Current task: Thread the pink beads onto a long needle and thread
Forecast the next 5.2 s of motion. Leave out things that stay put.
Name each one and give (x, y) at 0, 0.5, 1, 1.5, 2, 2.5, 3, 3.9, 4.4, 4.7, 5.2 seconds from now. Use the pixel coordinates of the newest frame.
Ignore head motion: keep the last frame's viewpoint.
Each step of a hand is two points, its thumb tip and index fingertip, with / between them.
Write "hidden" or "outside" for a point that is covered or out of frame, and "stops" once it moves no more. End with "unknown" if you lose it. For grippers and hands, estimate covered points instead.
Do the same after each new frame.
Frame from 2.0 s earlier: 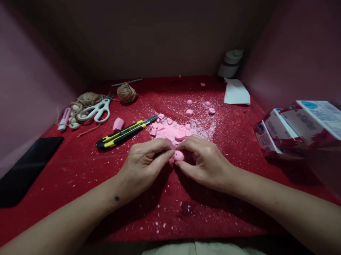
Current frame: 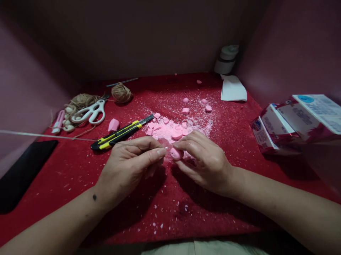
long thin wire needle: (80, 140) (82, 181) (101, 213) (90, 131) (83, 178) (88, 129) (84, 153) (90, 133) (90, 200) (71, 188) (83, 190)
left hand: (166, 153)/(163, 158) (169, 155)/(171, 160) (166, 161)/(170, 164) (168, 153)/(166, 162) (169, 160)/(170, 167) (168, 156)/(165, 164) (167, 157)/(166, 168) (168, 156)/(166, 162) (170, 163)/(171, 169) (169, 160)/(169, 166) (172, 162)/(173, 168)
right hand: (179, 155)/(176, 156) (179, 155)/(180, 159) (182, 155)/(179, 158) (179, 159)/(175, 158) (180, 160)/(175, 157) (179, 160)/(175, 157) (180, 159)/(176, 157) (182, 158)/(180, 159) (181, 160)/(178, 161) stops

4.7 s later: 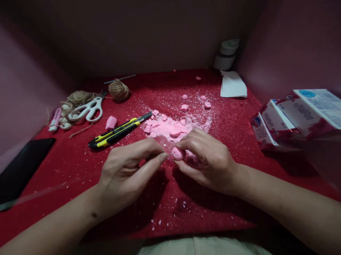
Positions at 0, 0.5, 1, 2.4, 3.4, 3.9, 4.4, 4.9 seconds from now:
pink oval bead with a hole: (178, 153) (177, 156) (178, 156) (177, 157) (176, 157) (182, 155) (182, 166) (178, 161)
long thin wire needle: (64, 186) (77, 188) (82, 168) (89, 208) (83, 123) (80, 120) (73, 117) (67, 147)
left hand: (166, 157)/(167, 163) (170, 159)/(171, 166) (167, 156)/(169, 164) (169, 160)/(169, 166) (163, 157)/(159, 167) (167, 157)/(167, 169) (159, 147)/(154, 158) (165, 158)/(163, 172)
right hand: (180, 155)/(177, 158) (178, 158)/(176, 160) (179, 157)/(177, 158) (179, 158)/(174, 156) (177, 161)/(172, 157) (179, 163)/(176, 156) (181, 180)/(177, 167) (177, 170)/(173, 162)

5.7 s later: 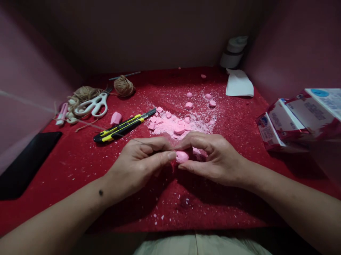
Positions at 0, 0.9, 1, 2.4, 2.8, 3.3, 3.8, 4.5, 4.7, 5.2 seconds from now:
pink oval bead with a hole: (182, 157) (182, 155) (182, 157) (183, 153) (182, 155) (181, 155) (181, 157) (185, 148) (184, 149) (182, 151)
long thin wire needle: (88, 123) (82, 152) (95, 136) (79, 200) (92, 127) (97, 209) (98, 171) (99, 122) (99, 124) (88, 163)
left hand: (178, 154)/(176, 164) (176, 154)/(176, 164) (178, 154)/(178, 165) (170, 157)/(170, 165) (176, 153)/(174, 161) (170, 160)/(171, 167) (176, 156)/(174, 166) (169, 147)/(166, 153) (171, 148)/(169, 156) (175, 154)/(176, 162)
right hand: (181, 160)/(175, 156) (181, 159)/(177, 154) (182, 159)/(176, 156) (182, 158)/(180, 154) (181, 158)/(178, 156) (182, 156)/(180, 156) (182, 157)/(181, 157) (185, 152)/(183, 149) (184, 153)/(183, 149) (184, 154)/(181, 152)

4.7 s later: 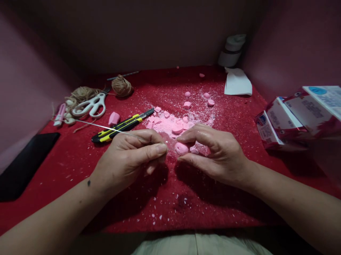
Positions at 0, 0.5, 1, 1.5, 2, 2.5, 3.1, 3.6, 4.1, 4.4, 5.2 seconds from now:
pink oval bead with a hole: (181, 149) (179, 151) (179, 154) (186, 137) (185, 164) (181, 150) stops
long thin wire needle: (93, 124) (83, 164) (96, 110) (89, 111) (85, 106) (69, 154) (73, 159) (75, 143) (81, 130) (74, 143) (78, 157)
left hand: (168, 148)/(166, 156) (172, 153)/(173, 162) (173, 154)/(173, 160) (168, 150)/(164, 157) (169, 152)/(164, 159) (168, 154)/(167, 165) (172, 156)/(171, 166) (175, 151)/(176, 159) (171, 151)/(174, 154) (175, 151)/(171, 155) (171, 152)/(171, 159)
right hand: (181, 153)/(181, 148) (181, 154)/(178, 152) (179, 159)/(178, 156) (183, 147)/(183, 138) (185, 177)/(181, 163) (183, 162)/(176, 147) (180, 160)/(173, 151) (179, 158)/(175, 152) (180, 157)/(175, 148) stops

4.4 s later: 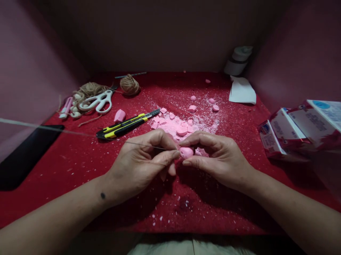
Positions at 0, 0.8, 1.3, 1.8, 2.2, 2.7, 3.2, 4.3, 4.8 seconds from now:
pink oval bead with a hole: (186, 152) (187, 152) (185, 156) (181, 159) (181, 161) (186, 151) (192, 143) (191, 152) (188, 156)
long thin wire needle: (88, 135) (90, 149) (92, 182) (93, 173) (95, 151) (94, 172) (97, 174) (91, 156) (95, 172)
left hand: (181, 152)/(178, 156) (178, 153)/(178, 159) (177, 156)/(178, 161) (174, 164)/(169, 171) (176, 162)/(172, 172) (180, 154)/(178, 161) (170, 147)/(170, 151) (176, 155)/(173, 164) (179, 155)/(179, 163)
right hand: (185, 160)/(180, 149) (186, 158)/(181, 148) (184, 162)/(180, 156) (183, 165)/(175, 158) (183, 164)/(172, 160) (186, 156)/(181, 148) (189, 151)/(187, 138) (189, 163)/(183, 148) (186, 162)/(179, 152)

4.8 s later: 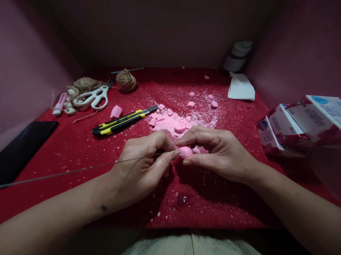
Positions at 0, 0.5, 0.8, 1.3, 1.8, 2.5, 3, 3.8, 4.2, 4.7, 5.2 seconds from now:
pink oval bead with a hole: (185, 152) (185, 150) (185, 151) (185, 149) (191, 138) (187, 135) (184, 139) (189, 139) (186, 142) (177, 146) (177, 147)
long thin wire needle: (88, 168) (151, 139) (97, 94) (128, 152) (83, 145) (83, 132) (87, 148) (95, 127) (88, 125) (92, 104) (106, 86)
left hand: (177, 151)/(177, 159) (178, 147)/(176, 158) (177, 148)/(172, 155) (174, 150)/(176, 155) (160, 133)/(160, 137) (166, 133)/(165, 136) (170, 142)/(170, 148) (172, 140)/(170, 146) (172, 141)/(170, 146) (171, 141)/(168, 152) (172, 143)/(170, 149)
right hand: (184, 158)/(177, 148) (184, 155)/(182, 148) (185, 160)/(184, 152) (183, 156)/(183, 147) (190, 144)/(187, 130) (190, 135)/(184, 131) (185, 144)/(184, 132) (186, 145)/(185, 138) (181, 151)/(184, 139) (174, 151)/(176, 146) (177, 147)/(176, 147)

